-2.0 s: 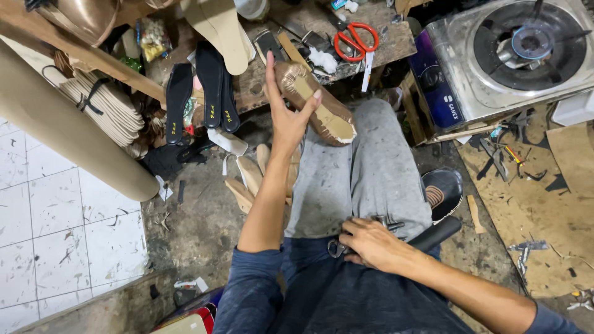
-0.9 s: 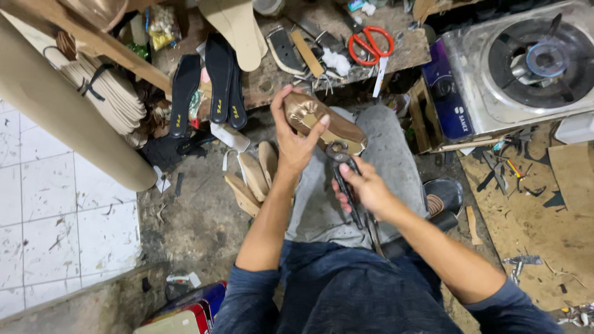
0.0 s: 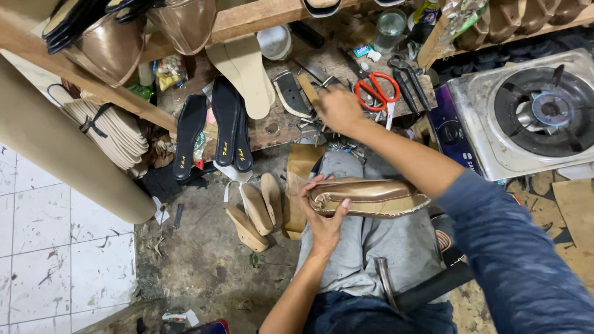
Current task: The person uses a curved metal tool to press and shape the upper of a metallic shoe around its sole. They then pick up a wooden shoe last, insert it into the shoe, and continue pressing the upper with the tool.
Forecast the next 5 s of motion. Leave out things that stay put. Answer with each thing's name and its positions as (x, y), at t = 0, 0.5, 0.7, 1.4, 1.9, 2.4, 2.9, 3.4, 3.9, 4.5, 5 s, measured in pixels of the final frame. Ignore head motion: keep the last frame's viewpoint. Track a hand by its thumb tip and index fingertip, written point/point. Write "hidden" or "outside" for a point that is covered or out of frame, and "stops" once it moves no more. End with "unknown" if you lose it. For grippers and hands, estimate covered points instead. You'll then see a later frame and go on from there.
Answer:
metallic bronze shoe: (368, 198) (363, 197) (358, 188) (360, 184) (363, 178) (368, 171) (366, 171) (369, 163) (371, 157) stops
flat tan strip: (309, 90) (360, 72) (475, 74) (529, 60) (546, 90) (362, 196) (360, 191) (365, 178) (361, 177) (368, 175) (362, 170)
curved metal hammer with black handle: (418, 294) (418, 294) (418, 294) (418, 294) (418, 294) (418, 294) (418, 294) (402, 272) (389, 192) (426, 199) (423, 200)
left hand: (349, 202)/(317, 182) (339, 200)/(311, 182) (333, 190)/(305, 177) (332, 185)/(305, 172) (322, 176)/(308, 163) (315, 166)/(320, 155) (334, 170)/(323, 157) (334, 163)/(321, 153) (335, 156)/(321, 147) (333, 158)/(320, 148) (320, 156)/(322, 144)
right hand: (319, 105)/(324, 100) (372, 100)/(365, 95) (486, 90)/(486, 85) (528, 73)/(527, 64) (554, 101)/(555, 98) (380, 189)/(374, 169) (382, 188)/(378, 168) (420, 282)/(412, 260) (373, 200)/(380, 205) (407, 206)/(424, 192) (404, 195)/(406, 190)

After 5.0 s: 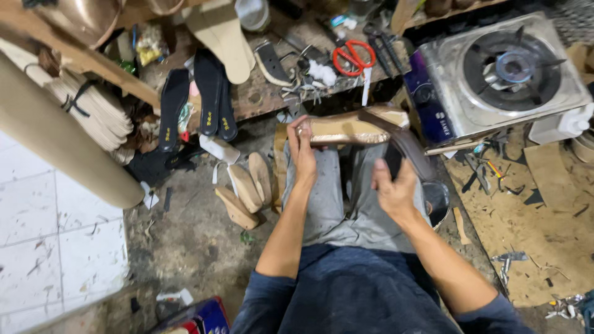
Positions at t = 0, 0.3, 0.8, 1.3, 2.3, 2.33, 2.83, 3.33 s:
metallic bronze shoe: (353, 127) (355, 127) (356, 128) (355, 131) (352, 136) (351, 137) (355, 153) (387, 187)
flat tan strip: (340, 126) (341, 129) (347, 130) (341, 135) (340, 147) (339, 148) hidden hidden
curved metal hammer with black handle: (397, 151) (358, 160) (343, 156) (415, 184) (417, 210) (416, 228) (406, 258) (406, 258)
left hand: (303, 127)/(305, 116) (290, 128)/(304, 118) (294, 128)/(306, 119) (293, 134)/(305, 125) (280, 133)/(298, 124) (279, 133)/(297, 123) (322, 165)/(342, 159) (346, 152)/(352, 140)
right hand: (382, 153)/(384, 150) (348, 164)/(354, 154) (333, 168)/(340, 165) (396, 194)/(396, 183) (423, 213)/(412, 214) (423, 220)/(416, 223) (403, 197)/(390, 186) (404, 227)/(396, 197)

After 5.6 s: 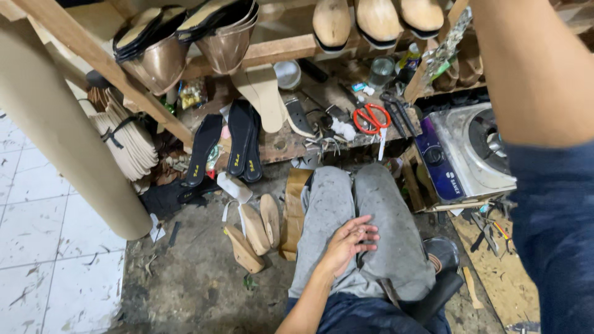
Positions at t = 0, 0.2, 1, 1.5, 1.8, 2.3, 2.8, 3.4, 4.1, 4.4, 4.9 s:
wooden shoe last: hidden (465, 34) (356, 204) (358, 205) (358, 204) (359, 204) (359, 204) (356, 202) (336, 166) stops
black insole with tan underside: (203, 149) (203, 149) (203, 149) (203, 149) (203, 149) (203, 142) (222, 174) (331, 197) hidden hidden hidden
left hand: (361, 231)/(369, 218) (340, 223)/(347, 207) (285, 146)/(291, 135) (241, 143)/(234, 136) (249, 149)/(227, 136) (203, 155)/(183, 145) (226, 183)/(213, 165) (315, 189)/(336, 174) (308, 143)/(342, 138) stops

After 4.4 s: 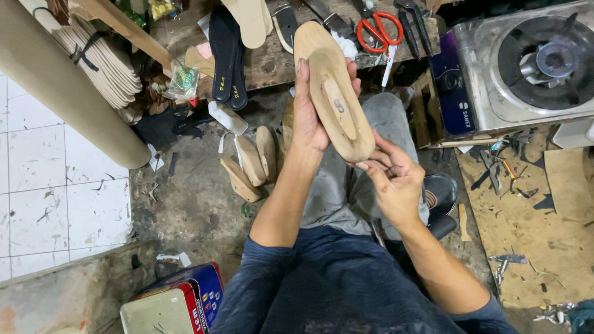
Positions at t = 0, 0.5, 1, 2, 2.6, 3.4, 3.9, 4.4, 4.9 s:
wooden shoe last: (333, 93) (334, 92) (330, 88) (353, 130) (377, 115) (365, 111) (358, 116) (356, 118) (353, 116)
black insole with tan underside: hidden hidden hidden (340, 63) (379, 107) (364, 119) (356, 125) (357, 127) (357, 122)
left hand: (298, 64)/(342, 57) (297, 62)/(344, 55) (295, 59)/(342, 54) (309, 99)/(363, 83) (376, 131)/(397, 99) (360, 125)/(363, 119) (351, 139)/(353, 132) (356, 142)/(357, 133) (357, 137)/(359, 128)
right hand: (362, 161)/(373, 131) (363, 161)/(373, 134) (360, 160)/(370, 132) (372, 201)/(373, 163) (403, 160)/(422, 139) (381, 159)/(361, 131) (355, 32)/(350, 28) (329, 17)/(330, 15) (377, 83)/(379, 86)

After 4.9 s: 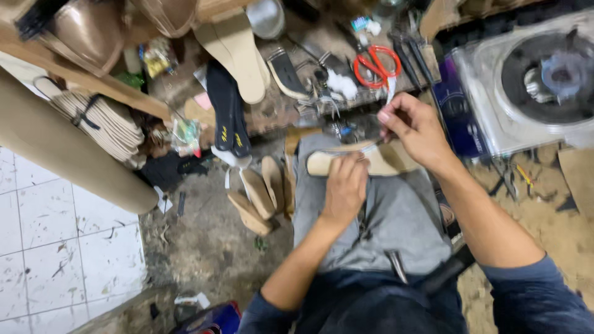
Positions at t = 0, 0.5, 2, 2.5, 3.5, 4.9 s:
curved metal hammer with black handle: (436, 280) (436, 280) (420, 196) (407, 190) (429, 285) (429, 285)
wooden shoe last: (360, 150) (379, 138) (373, 141) (374, 138) (348, 109) (348, 207)
black insole with tan underside: (366, 161) (378, 148) (374, 150) (373, 147) hidden (329, 148)
left hand: (366, 170)/(367, 161) (370, 158)/(371, 153) (378, 163)/(368, 137) (378, 163)/(364, 130) (327, 115)/(357, 99) (337, 167)/(334, 157)
right hand: (380, 115)/(383, 117) (383, 164)/(390, 157) (394, 199)/(396, 189) (387, 195)/(398, 191) (406, 195)/(398, 190) (380, 77)/(375, 66)

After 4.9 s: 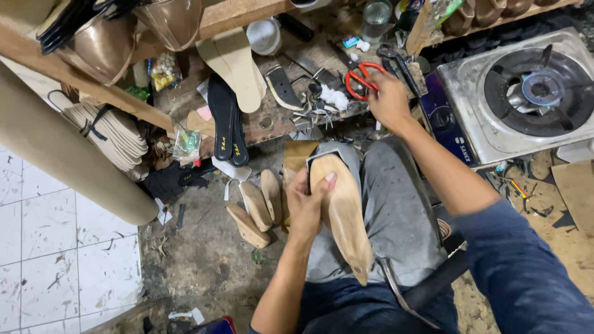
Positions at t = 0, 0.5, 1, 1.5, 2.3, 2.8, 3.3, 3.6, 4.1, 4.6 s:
wooden shoe last: (342, 215) (341, 218) (351, 227) (354, 241) (342, 241) (326, 249) (341, 240) (350, 241) (345, 193) (350, 187)
black insole with tan underside: (323, 158) (323, 159) (341, 155) (351, 175) (342, 184) (333, 200) (340, 177) (339, 171) (367, 186) (392, 199)
red-handled scissors: (360, 77) (371, 85) (389, 219) (397, 219) (409, 225) (427, 227) (413, 214) (397, 223) (456, 215) (428, 177)
left hand: (331, 176)/(328, 166) (332, 180)/(329, 169) (347, 179)/(349, 166) (358, 201)/(360, 185) (361, 213)/(365, 197) (361, 229)/(360, 217) (350, 205)/(354, 188) (346, 199)/(350, 182) (291, 176)/(284, 161) (380, 242)/(370, 208)
right hand: (373, 93)/(368, 83) (361, 101)/(368, 89) (379, 223)/(384, 200) (384, 220)/(398, 208) (390, 227)/(404, 210) (421, 226)/(431, 214) (396, 217)/(412, 209) (386, 222)/(394, 215) (422, 218)/(427, 205) (404, 183)/(403, 181)

